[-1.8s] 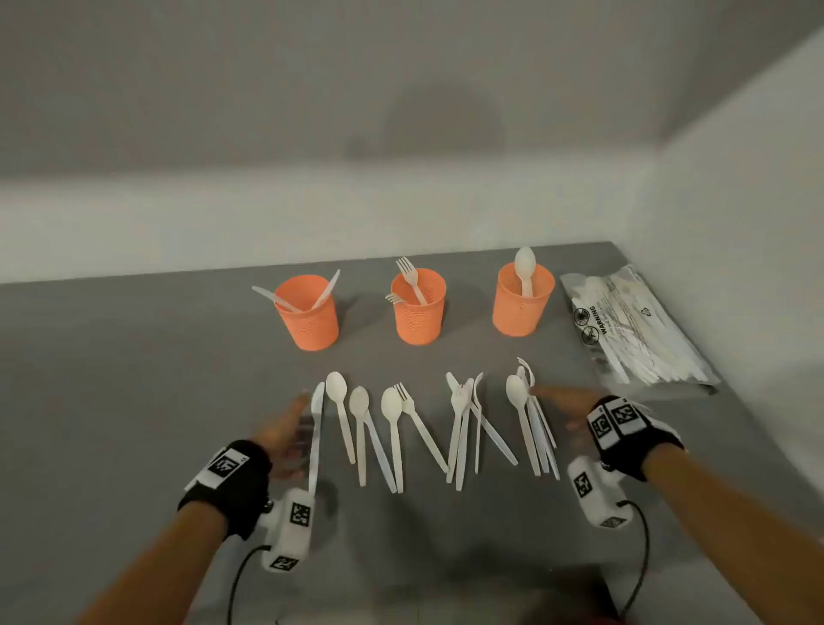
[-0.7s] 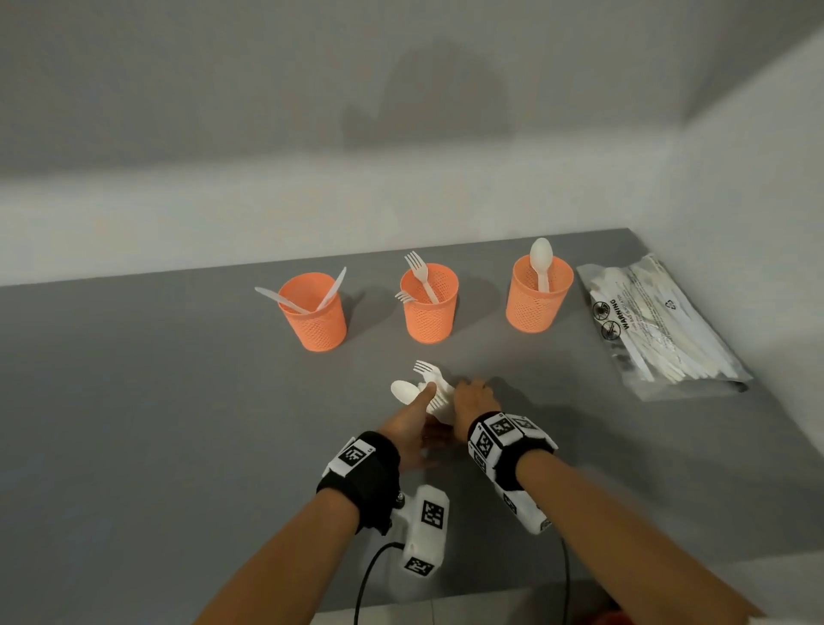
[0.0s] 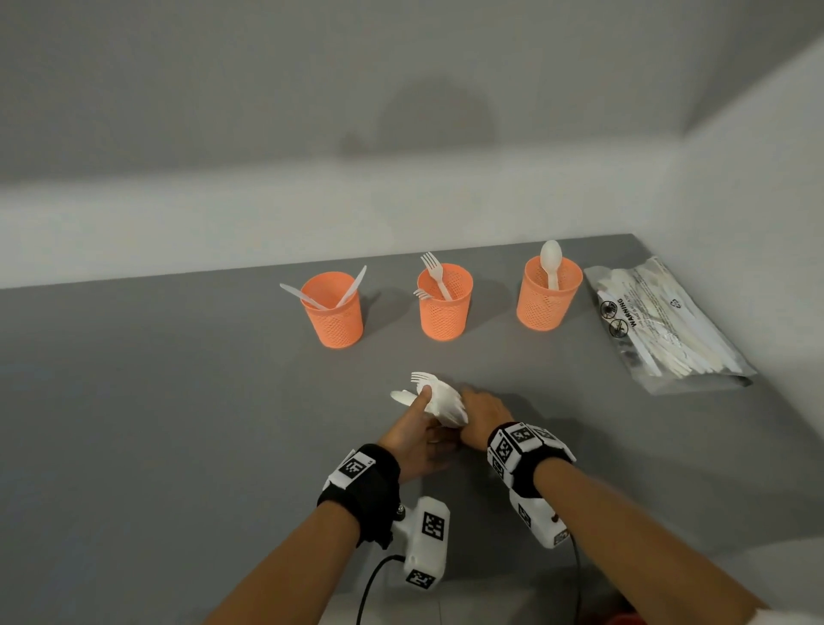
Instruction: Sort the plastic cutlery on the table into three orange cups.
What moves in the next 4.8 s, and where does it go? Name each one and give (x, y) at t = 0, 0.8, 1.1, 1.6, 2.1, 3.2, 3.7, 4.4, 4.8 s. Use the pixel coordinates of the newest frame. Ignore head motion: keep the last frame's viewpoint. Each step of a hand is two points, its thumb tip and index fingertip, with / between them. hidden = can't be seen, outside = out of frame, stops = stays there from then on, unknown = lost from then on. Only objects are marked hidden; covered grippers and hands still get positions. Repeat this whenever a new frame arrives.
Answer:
bunch of white plastic cutlery: (438, 399) (498, 308) (516, 302) (535, 294) (512, 285) (514, 295) (522, 298) (518, 292) (505, 289)
white plastic knives: hidden hidden hidden hidden hidden hidden (456, 261) (456, 274) (449, 277)
left hand: (430, 383)/(465, 420) (484, 373)/(502, 370) (506, 332)/(529, 332) (524, 338)/(546, 328) (521, 335)/(508, 331) (481, 278)/(484, 277) (474, 250)/(469, 263) (483, 264)/(476, 278) (467, 271)/(467, 281)
right hand: (458, 427)/(459, 403) (471, 324)/(480, 320) (487, 321)/(491, 305) (502, 305)/(508, 302) (474, 309)/(469, 320) (485, 311)/(478, 306) (505, 321)/(474, 313) (484, 298)/(480, 296) (475, 294)/(467, 295)

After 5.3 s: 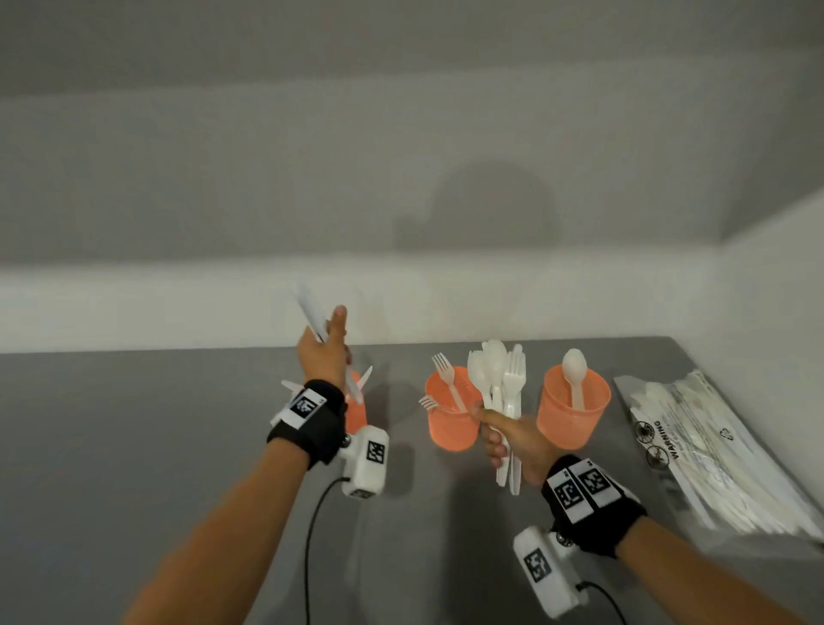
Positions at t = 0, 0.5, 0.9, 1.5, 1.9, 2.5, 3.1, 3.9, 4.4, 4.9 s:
bunch of white plastic cutlery: (501, 402) (479, 398) (482, 397) (500, 417) (518, 409) (519, 406) (504, 402) (497, 401) (520, 399) (485, 394)
white plastic knives: (324, 338) (330, 368) (347, 375) stops
white plastic knives: hidden hidden hidden hidden hidden (476, 402) (451, 340) (436, 383) (416, 380) (457, 420)
left hand: (340, 309)/(341, 333) (345, 342)/(337, 352) (426, 356)/(409, 345) (514, 392)/(521, 399) (480, 364)/(478, 366) (471, 375)/(486, 387) (471, 332)/(480, 342) (440, 336)/(452, 350) (446, 350)/(449, 368) (466, 372)/(473, 407)
right hand: (471, 406)/(472, 413) (454, 410)/(457, 419) (464, 414)/(468, 419) (472, 431)/(474, 443) (494, 413)/(483, 411) (491, 418)/(481, 416) (482, 417)/(491, 433) (477, 405)/(473, 421) (494, 414)/(505, 434) (497, 413)/(496, 400)

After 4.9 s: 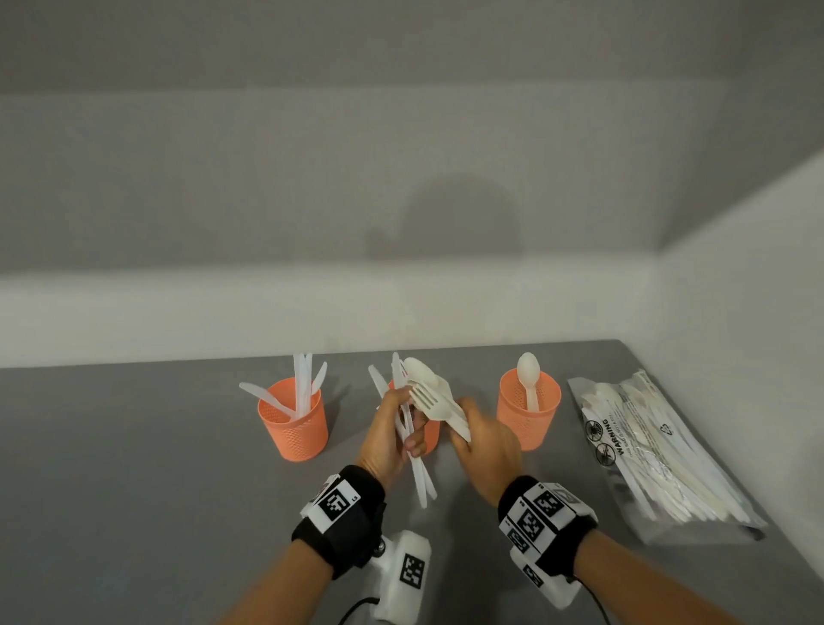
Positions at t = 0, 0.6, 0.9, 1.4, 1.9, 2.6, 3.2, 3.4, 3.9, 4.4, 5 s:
bunch of white plastic cutlery: (439, 399) (431, 404) (450, 412) (459, 411) (448, 404) (471, 407) (466, 418) (482, 409) (503, 416) (493, 424) (496, 399)
white plastic knives: (408, 425) (397, 413) (280, 344) (291, 373) (294, 385) stops
white plastic forks: hidden hidden hidden hidden hidden (395, 397) (429, 431) (433, 431) (432, 412) (460, 428) (469, 385)
left hand: (416, 377)/(423, 412) (442, 385)/(434, 396) (283, 311)/(302, 340) (294, 350)/(284, 352) (435, 385)/(427, 400) (382, 352)/(397, 350) (472, 388)/(463, 396) (461, 376)/(455, 398) (423, 378)/(435, 388) (510, 394)/(513, 407) (517, 374)/(488, 366)
right hand: (451, 417)/(450, 405) (419, 429)/(416, 422) (420, 414)/(434, 432) (433, 409)/(442, 427) (418, 411)/(423, 413) (448, 394)/(450, 416) (442, 409)/(442, 435) (464, 398)/(456, 418) (486, 404)/(469, 426) (469, 428)/(472, 452) (485, 412)/(474, 394)

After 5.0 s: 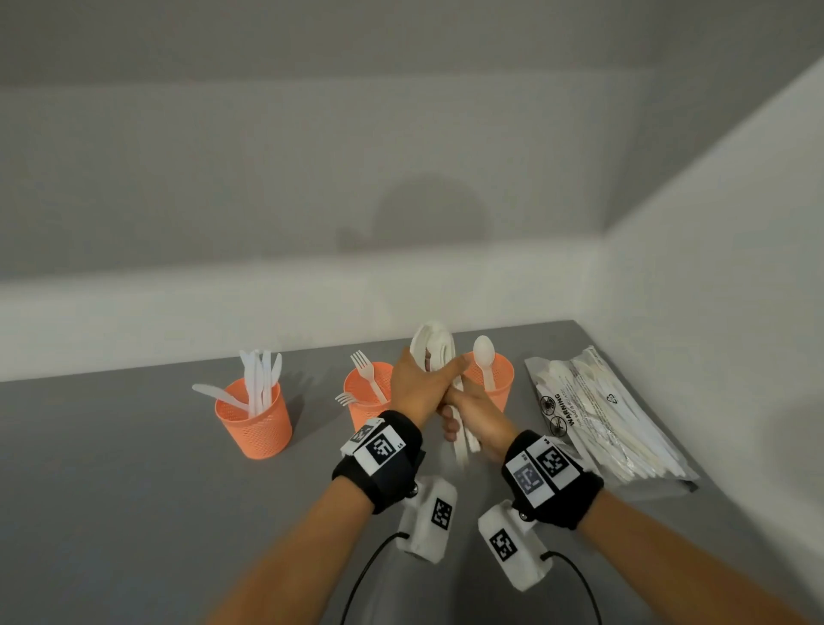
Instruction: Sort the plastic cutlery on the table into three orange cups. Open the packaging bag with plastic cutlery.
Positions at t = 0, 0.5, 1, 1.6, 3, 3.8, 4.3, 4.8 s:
bunch of white plastic cutlery: (449, 380) (457, 388) (465, 387) (519, 318) (484, 363) stops
white plastic forks: (420, 367) (418, 395) (412, 393) (343, 316) (360, 383) stops
left hand: (465, 353)/(439, 348) (447, 362)/(448, 381) (412, 359)/(419, 367) (348, 286)/(353, 297) (392, 328)/(364, 309) unknown
right hand: (437, 392)/(428, 376) (436, 378)/(432, 383) (444, 374)/(441, 385) (493, 299)/(494, 328) (478, 328)/(488, 313) unknown

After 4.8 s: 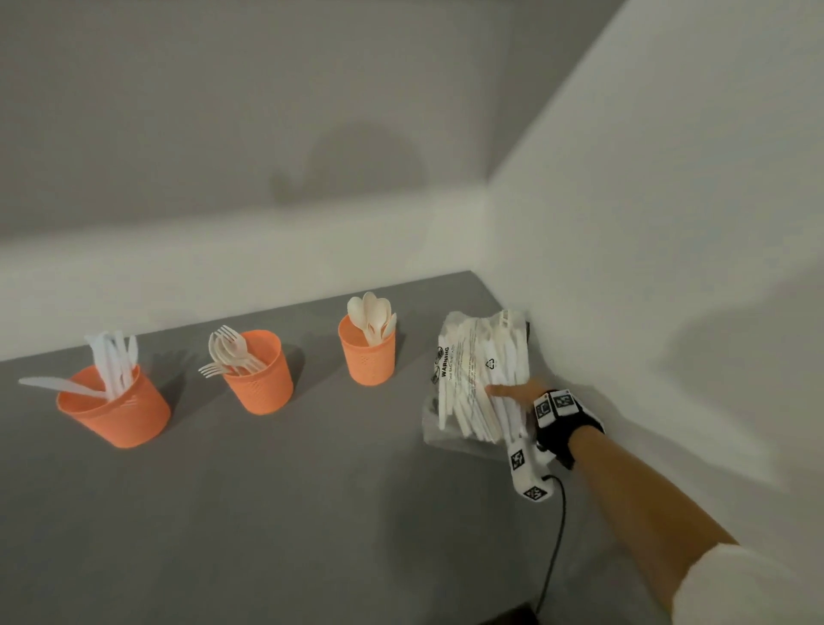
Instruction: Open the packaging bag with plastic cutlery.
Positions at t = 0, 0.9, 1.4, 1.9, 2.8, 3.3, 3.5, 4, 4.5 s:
clear zip bag of plastic cutlery: hidden hidden hidden hidden (359, 445) (376, 445) (376, 438) (379, 443) (378, 452)

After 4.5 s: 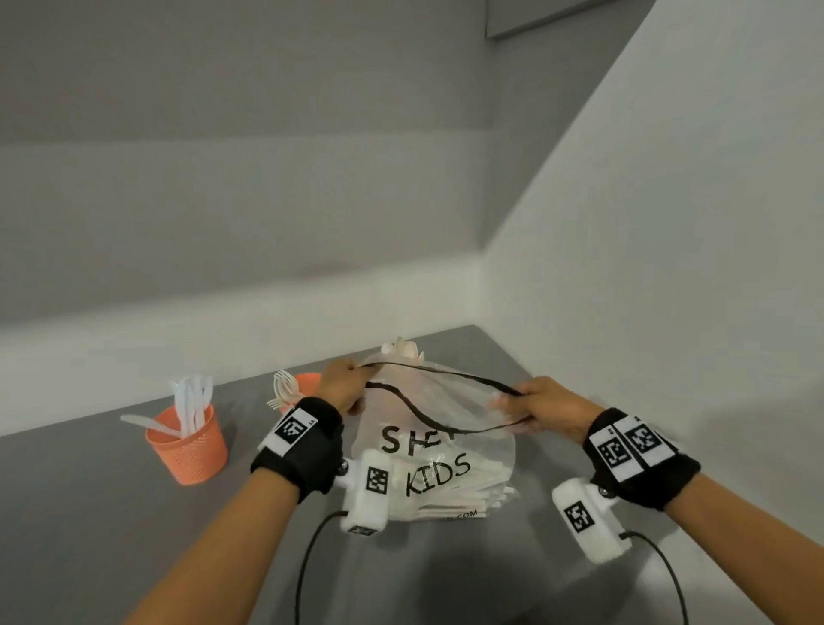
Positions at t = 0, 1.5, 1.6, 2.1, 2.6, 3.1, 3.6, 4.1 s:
clear zip bag of plastic cutlery: (435, 441) (444, 478) (443, 484) (442, 496) (432, 494) (430, 513) (435, 496) (432, 489)
left hand: (380, 363)/(371, 374) (398, 442)/(402, 449) (421, 477)/(408, 486) (369, 444)/(390, 463) (373, 442)/(386, 464) (397, 464)/(388, 480) (394, 438)/(383, 443) (379, 493)/(386, 477)
right hand: (494, 400)/(490, 404) (492, 439)/(494, 441) (513, 429)/(505, 429) (469, 490)/(469, 500) (489, 446)/(473, 451) (454, 456)/(475, 484) (470, 437)/(477, 446) (484, 490)/(477, 487)

